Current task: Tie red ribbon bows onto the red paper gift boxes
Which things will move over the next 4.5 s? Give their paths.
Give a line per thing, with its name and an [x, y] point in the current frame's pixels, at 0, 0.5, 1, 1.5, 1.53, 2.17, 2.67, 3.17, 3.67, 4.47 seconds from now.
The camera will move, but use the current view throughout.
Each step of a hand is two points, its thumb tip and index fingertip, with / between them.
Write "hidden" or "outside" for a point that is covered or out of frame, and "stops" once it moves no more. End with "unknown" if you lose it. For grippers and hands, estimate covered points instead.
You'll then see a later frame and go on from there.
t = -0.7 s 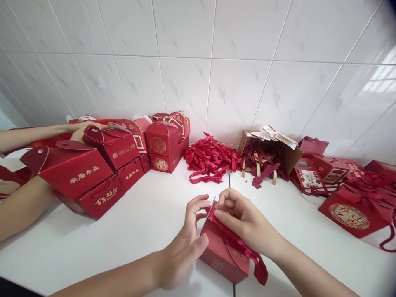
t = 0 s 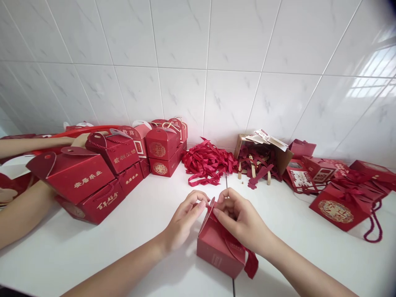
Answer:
small red paper gift box: [222, 246] [221, 243] [214, 225] [219, 217] [219, 217] [220, 211] [220, 211] [220, 211] [220, 211] [221, 221]
red satin ribbon: [244, 251] [230, 222] [226, 215] [220, 196] [220, 193] [222, 189] [222, 187] [223, 189] [223, 191] [227, 196]
left hand: [203, 199]/[205, 211] [186, 195]/[180, 200] [206, 200]/[202, 209] [190, 190]/[184, 201] [190, 190]/[183, 200] [196, 196]/[193, 204] [194, 193]/[194, 177] [194, 193]/[193, 190] [186, 180]/[181, 184] [211, 145]/[209, 144]
right hand: [215, 210]/[219, 207] [246, 193]/[249, 196] [231, 212]/[240, 214] [264, 191]/[272, 196] [265, 192]/[274, 197] [273, 206]/[273, 201] [248, 188]/[241, 180] [262, 178]/[262, 179] [263, 186]/[273, 189] [265, 161]/[275, 162]

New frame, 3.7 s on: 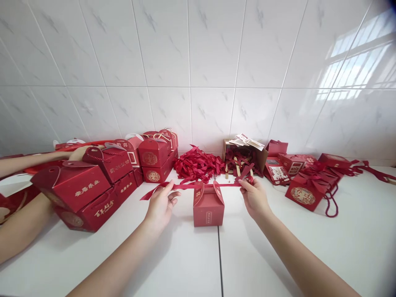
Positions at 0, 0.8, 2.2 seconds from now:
small red paper gift box: [209, 206] [206, 211] [220, 226]
red satin ribbon: [208, 186] [208, 188] [228, 198]
left hand: [176, 180]/[172, 185] [190, 148]/[190, 148] [197, 147]/[201, 149]
right hand: [239, 178]/[248, 181] [237, 158]/[244, 158] [260, 139]/[261, 141]

